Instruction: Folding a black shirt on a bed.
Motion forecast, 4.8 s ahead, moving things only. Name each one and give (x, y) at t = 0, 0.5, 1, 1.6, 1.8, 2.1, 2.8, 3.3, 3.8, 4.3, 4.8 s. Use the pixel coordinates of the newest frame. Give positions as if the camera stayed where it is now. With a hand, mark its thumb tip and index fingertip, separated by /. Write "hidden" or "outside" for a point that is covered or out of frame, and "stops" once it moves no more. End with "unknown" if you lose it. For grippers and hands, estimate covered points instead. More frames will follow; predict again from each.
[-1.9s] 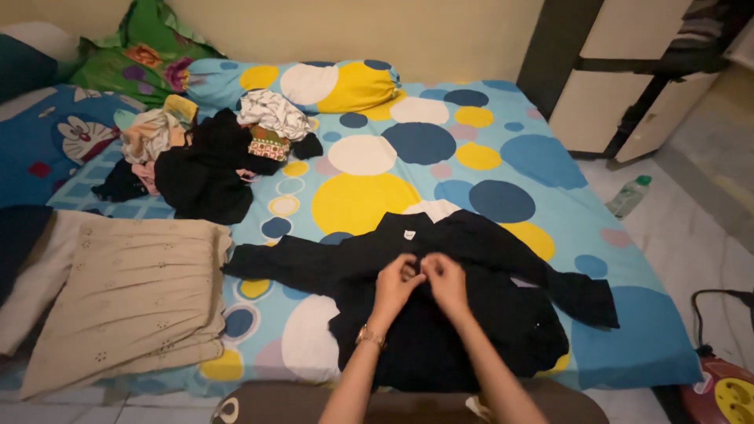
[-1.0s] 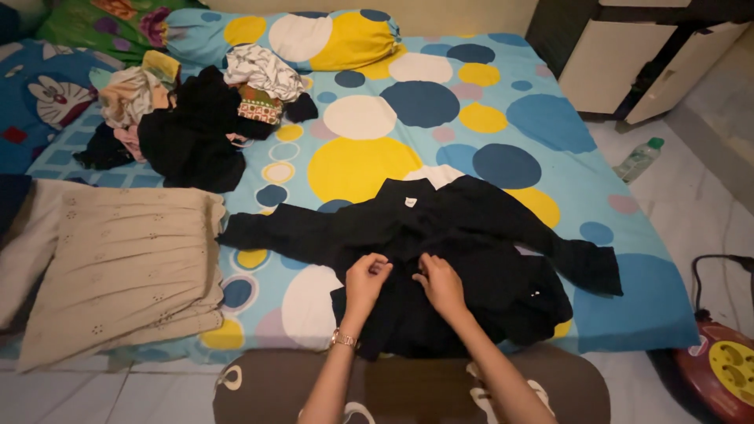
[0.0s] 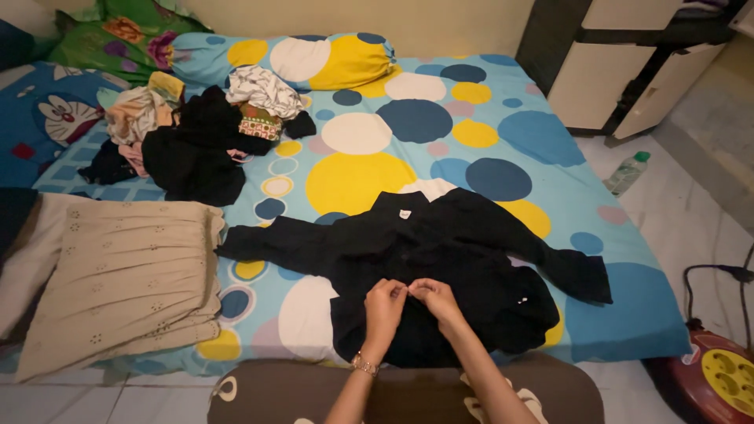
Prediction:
black long-sleeved shirt: (426, 277) (428, 277) (428, 274) (426, 277) (427, 276) (426, 278) (427, 279) (423, 276) (422, 279) (423, 282) (430, 299)
left hand: (405, 287)/(404, 286) (406, 286)/(404, 286) (411, 288)/(406, 287) (404, 286)/(404, 287) (405, 285)/(404, 286) (406, 284)/(402, 287) (407, 290)/(401, 293) (409, 275)/(407, 276) (368, 362)/(369, 342) (369, 223)/(356, 217) (352, 243)/(345, 238)
right hand: (413, 289)/(409, 288) (413, 289)/(410, 287) (415, 283)/(418, 285) (402, 292)/(410, 285) (411, 290)/(413, 283) (407, 296)/(412, 288) (411, 293)/(412, 287) (414, 286)/(413, 281) (429, 302)/(428, 307) (455, 206)/(464, 180) (503, 235)/(501, 228)

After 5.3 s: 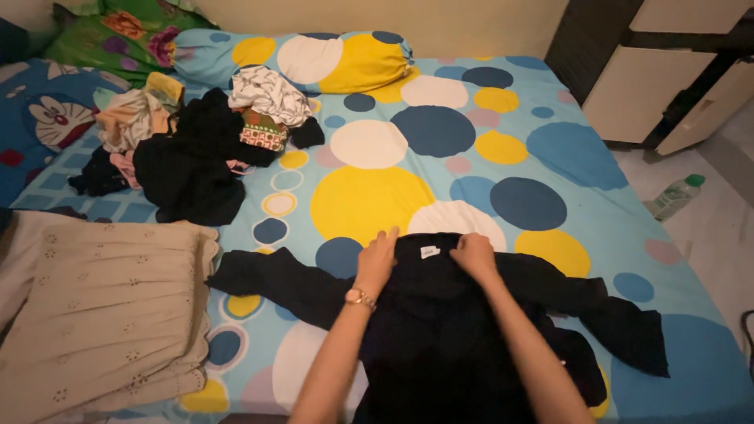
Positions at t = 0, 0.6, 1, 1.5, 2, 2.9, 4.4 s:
black long-sleeved shirt: (438, 330) (447, 330) (443, 338) (448, 345) (452, 338) (438, 334) (448, 293)
left hand: (394, 257)/(392, 237) (368, 255)/(388, 231) (378, 278)/(382, 273) (369, 268)/(375, 270) (418, 260)/(406, 242) (368, 282)/(363, 269) (349, 214)/(353, 202)
right hand: (451, 246)/(460, 247) (488, 226)/(480, 230) (487, 260)/(470, 237) (481, 255)/(483, 243) (479, 235)/(477, 234) (467, 266)/(465, 248) (601, 165)/(602, 162)

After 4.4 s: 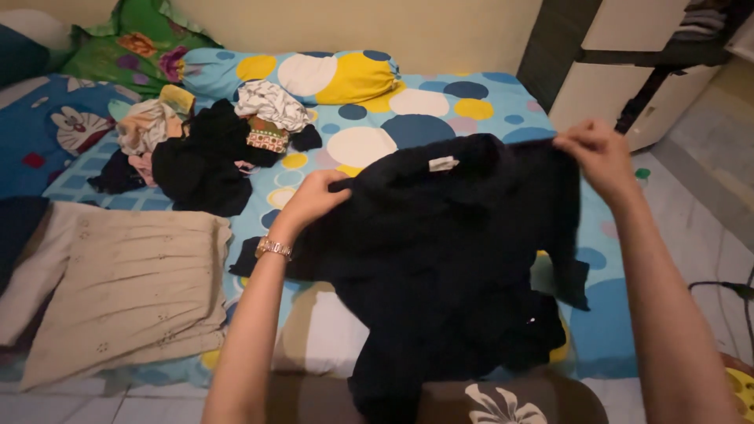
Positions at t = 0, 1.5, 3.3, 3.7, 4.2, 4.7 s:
black long-sleeved shirt: (436, 259) (449, 250) (677, 109) (592, 77) (412, 225) (399, 216)
left hand: (349, 193)/(351, 184) (358, 177)/(359, 171) outside (455, 3)/outside (305, 191)/(311, 190) (357, 275)/(362, 252)
right hand: (557, 143)/(558, 142) (577, 123)/(575, 122) unknown

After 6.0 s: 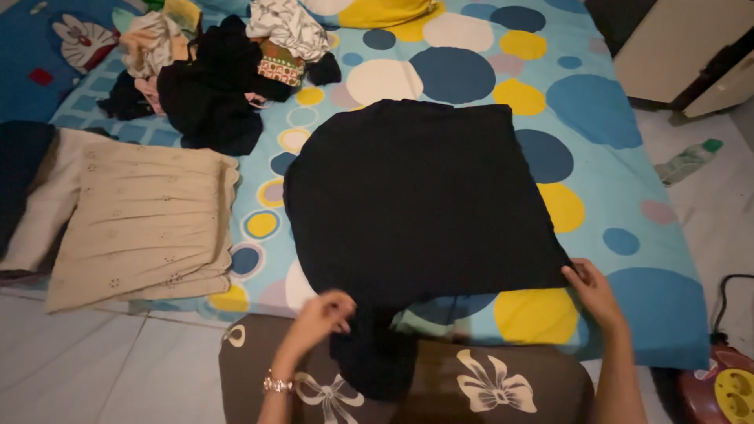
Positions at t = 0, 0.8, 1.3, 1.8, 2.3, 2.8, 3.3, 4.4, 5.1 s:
black long-sleeved shirt: (418, 206) (422, 196) (419, 193) (416, 193) (421, 195) (416, 191) (419, 196) (422, 197) (417, 200)
left hand: (344, 297)/(346, 300) (296, 190)/(304, 191) (314, 220)/(284, 219) (317, 278)/(308, 281) (335, 302)/(310, 280) (404, 302)/(397, 281) (391, 301)/(412, 293) (478, 321)/(494, 290) (498, 329)/(515, 292)
right hand: (563, 269)/(563, 265) (573, 257)/(573, 265) (580, 256)/(579, 264) (561, 273)/(569, 251) (587, 265)/(590, 262) (576, 269)/(582, 264) (572, 263)/(579, 260) (531, 225)/(536, 208) (554, 209)/(542, 207)

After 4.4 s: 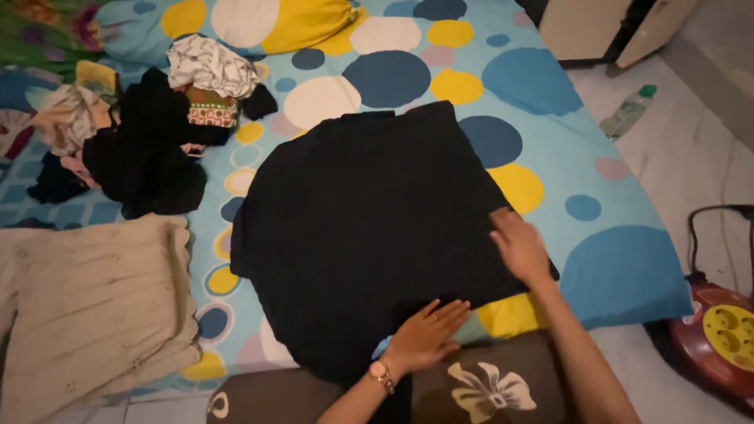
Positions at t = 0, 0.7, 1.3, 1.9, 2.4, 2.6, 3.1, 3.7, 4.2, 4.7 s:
left hand: (459, 346)/(468, 309) (479, 351)/(489, 306) (512, 315)/(518, 283) (513, 327)/(521, 293) (317, 272)/(311, 252) (293, 269)/(283, 249) (453, 349)/(465, 326) (407, 341)/(413, 330) (370, 271)/(366, 247) (310, 248)/(303, 228)
right hand: (490, 234)/(491, 216) (512, 207)/(500, 208) (500, 202)/(495, 203) (432, 257)/(418, 241) (394, 273)/(390, 247) (381, 298)/(368, 276) (469, 261)/(470, 249) (472, 266)/(468, 241) (373, 278)/(366, 257) (447, 211)/(447, 189)

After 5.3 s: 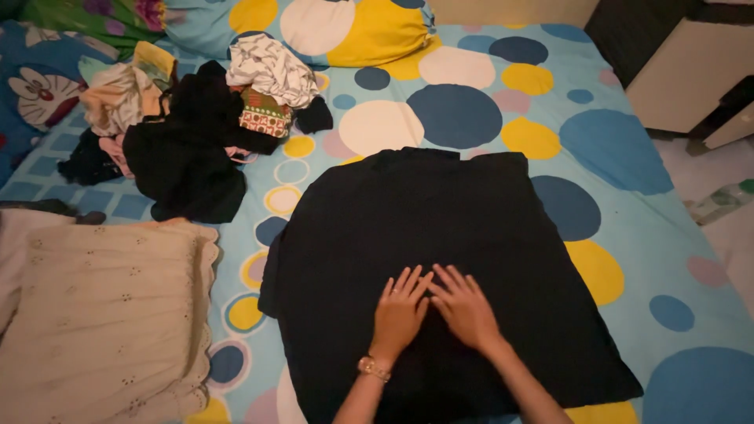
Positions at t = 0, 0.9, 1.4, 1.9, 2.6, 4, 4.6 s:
black long-sleeved shirt: (430, 283) (423, 288) (423, 288) (423, 288) (432, 286) (438, 289) (427, 241)
right hand: (435, 299)/(431, 278) (538, 286)/(552, 262) (531, 282)/(543, 259) (537, 300)/(549, 277) (507, 259)/(509, 236) (621, 390)/(602, 354) (582, 248)/(570, 258)

